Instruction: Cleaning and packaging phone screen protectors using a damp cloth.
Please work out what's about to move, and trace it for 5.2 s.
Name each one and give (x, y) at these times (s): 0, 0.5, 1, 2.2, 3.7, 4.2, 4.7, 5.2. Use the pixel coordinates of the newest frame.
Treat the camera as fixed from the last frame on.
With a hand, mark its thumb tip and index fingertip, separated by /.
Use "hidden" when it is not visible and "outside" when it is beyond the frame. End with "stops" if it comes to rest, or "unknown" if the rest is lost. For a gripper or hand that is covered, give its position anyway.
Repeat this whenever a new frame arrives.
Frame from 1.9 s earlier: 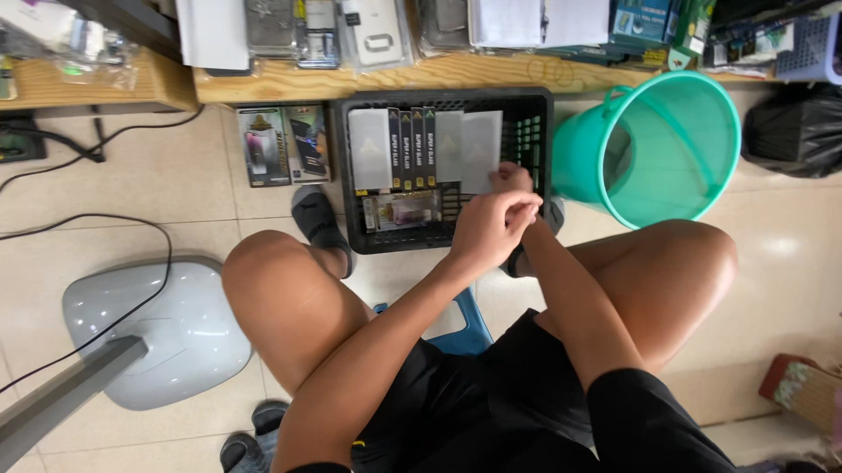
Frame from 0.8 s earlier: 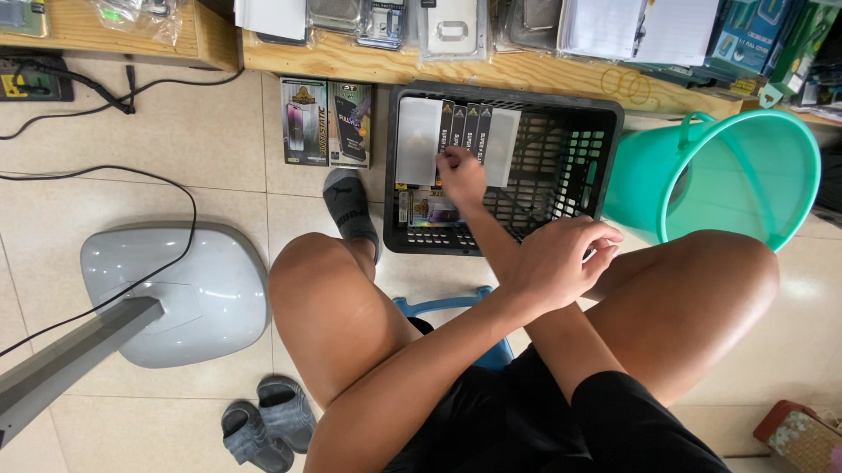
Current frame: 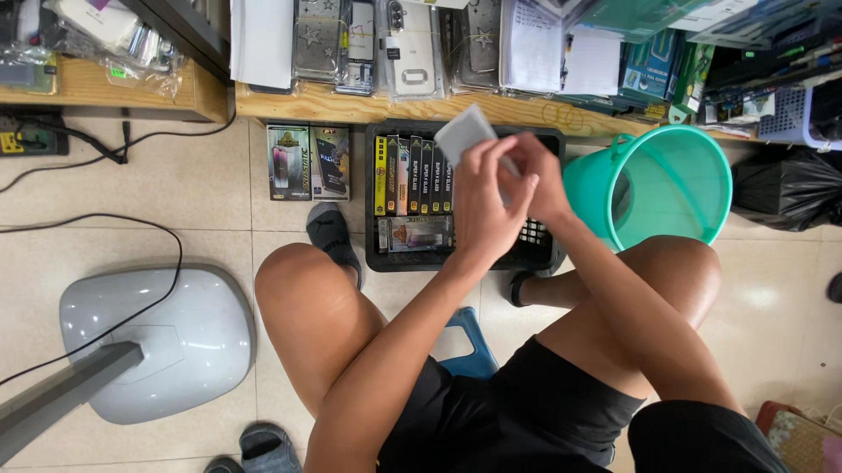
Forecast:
white paper sleeve: (471, 142) (505, 176) (526, 186) (533, 211) (511, 166) (506, 151) (501, 155) (514, 139)
black Super X Glass screen protector: hidden hidden (534, 136) (703, 149) (551, 173) (525, 190) (515, 198) (546, 172)
left hand: (534, 176)/(514, 141) (520, 144)/(456, 120) (562, 195)/(510, 131) (561, 225)/(528, 154) (525, 166)/(533, 163) (480, 136)/(483, 180) (502, 132)/(493, 173) (519, 156)/(524, 126)
right hand: (495, 169)/(500, 153) (523, 249)/(536, 192) (561, 225)/(561, 219) (754, 166)/(711, 107) (586, 164)/(529, 180) (562, 179)/(499, 211) (546, 193)/(484, 215) (584, 176)/(525, 192)

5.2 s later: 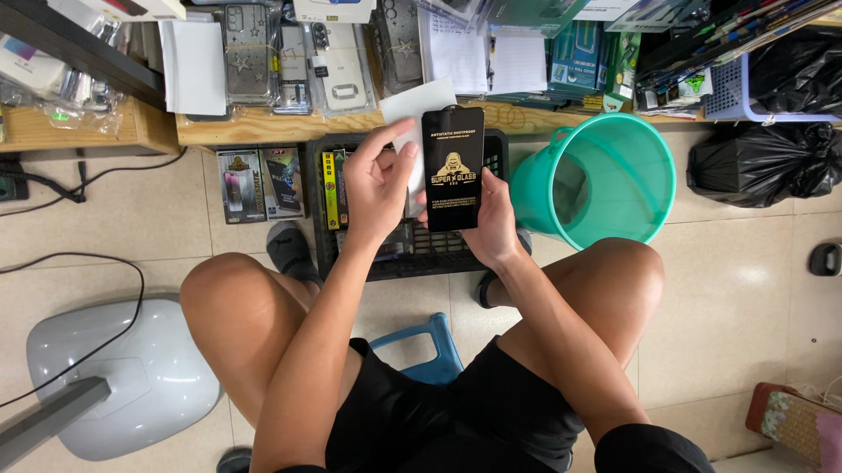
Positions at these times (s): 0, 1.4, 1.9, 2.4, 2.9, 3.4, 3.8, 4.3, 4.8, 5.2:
white paper sleeve: (414, 138) (404, 151) (409, 158) (434, 190) (452, 210) (472, 227) (460, 225) (447, 212) (408, 178) (424, 170)
black Super X Glass screen protector: (453, 168) (435, 159) (445, 160) (539, 134) (537, 135) (515, 145) (515, 158) hidden hidden hidden
left hand: (417, 154)/(417, 125) (414, 147)/(405, 117) (425, 160)/(401, 125) (433, 179)/(434, 185) (466, 204)/(462, 212) (481, 216)/(467, 233) (473, 212)/(450, 228) (460, 194)/(457, 208) (385, 158)/(381, 142) (404, 169)/(395, 153)
right hand: (489, 169)/(436, 189) (467, 182)/(470, 151) (439, 196)/(473, 152) (531, 159)/(529, 124) (516, 159)/(520, 135) (508, 168)/(501, 142) (590, 156)/(591, 97) (476, 194)/(458, 179) (435, 191)/(430, 191) (410, 203)/(443, 149)

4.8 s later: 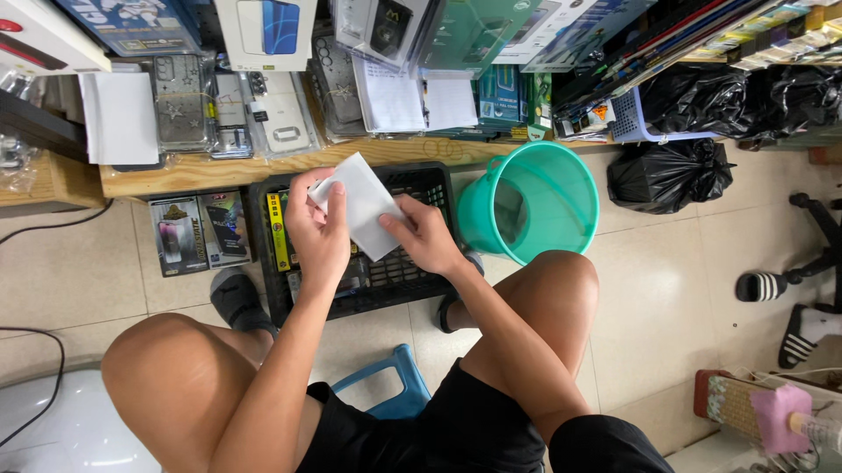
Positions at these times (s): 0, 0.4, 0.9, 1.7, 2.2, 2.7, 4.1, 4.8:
white paper sleeve: (360, 206) (375, 197) (398, 226) (371, 211) hidden hidden hidden hidden
stack of white sleeves: (366, 202) (366, 202) (366, 202) (366, 202) (359, 208) (352, 201) (309, 222) (366, 210)
left hand: (336, 188)/(331, 174) (356, 198)/(346, 183) (428, 251)/(427, 239) (429, 267)/(431, 256) (443, 269)/(443, 261) (445, 266)/(444, 253) (429, 259)/(432, 240) (400, 205)/(352, 184)
right hand: (388, 217)/(383, 218) (364, 231)/(392, 177) (350, 248)/(378, 222) (368, 222)/(385, 203) (356, 212)/(379, 205) (354, 224)/(374, 209) (334, 240)/(349, 226) (390, 240)/(399, 207)

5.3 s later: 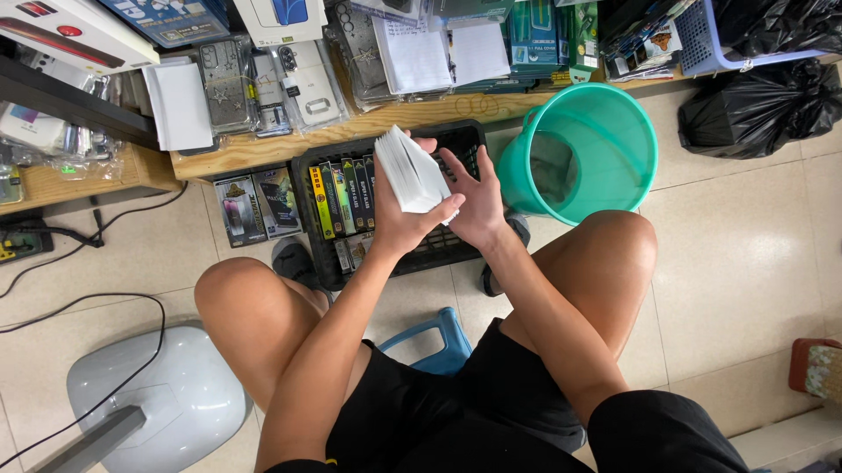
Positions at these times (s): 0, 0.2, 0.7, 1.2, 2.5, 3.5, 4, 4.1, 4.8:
stack of white sleeves: (414, 173) (398, 168) (379, 163) (326, 203) (324, 191) stops
shiny antistatic screen protector pack: (353, 252) (353, 252) (353, 252) (353, 252) (424, 204) (425, 115) (425, 168) (423, 173) (415, 182)
left hand: (460, 199)/(405, 134) (447, 191)/(391, 137) (412, 175)/(329, 153) (454, 213)/(416, 168) (440, 194)/(417, 160) (391, 147)/(364, 118) (399, 161)/(394, 140) (398, 160)/(393, 137) (402, 172)/(396, 154)
right hand: (487, 153)/(442, 155) (461, 154)/(431, 144) (402, 198)/(409, 209) (337, 213)/(344, 211) (442, 216)/(439, 215) (472, 151)/(493, 113) (445, 157)/(455, 117) (442, 159)/(448, 123) (441, 168)/(458, 139)

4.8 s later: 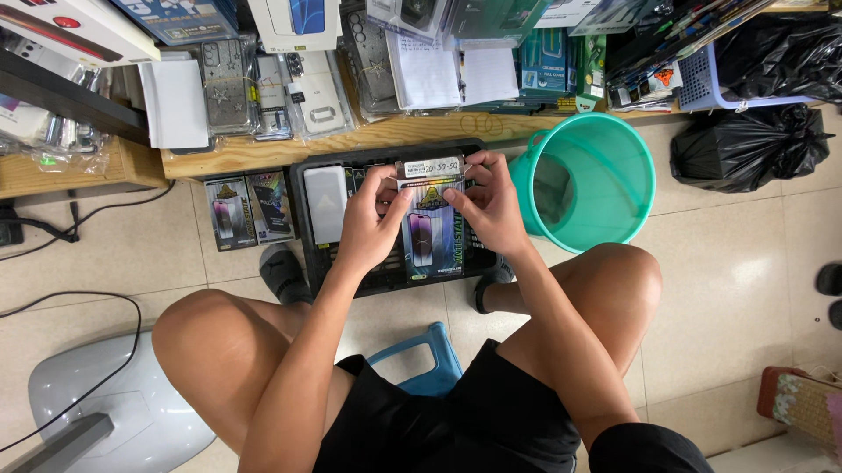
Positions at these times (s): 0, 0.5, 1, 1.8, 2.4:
shiny antistatic screen protector pack: (432, 214) (410, 176) (406, 277) (344, 260) (344, 260)
left hand: (410, 194)/(405, 175) (390, 189)/(375, 189) (407, 196)/(382, 167) (440, 235)/(432, 217) (450, 232)/(446, 215)
right hand: (448, 192)/(468, 164) (415, 228)/(441, 156) (394, 286)/(400, 261) (456, 155)/(449, 156) (473, 97)/(475, 118)

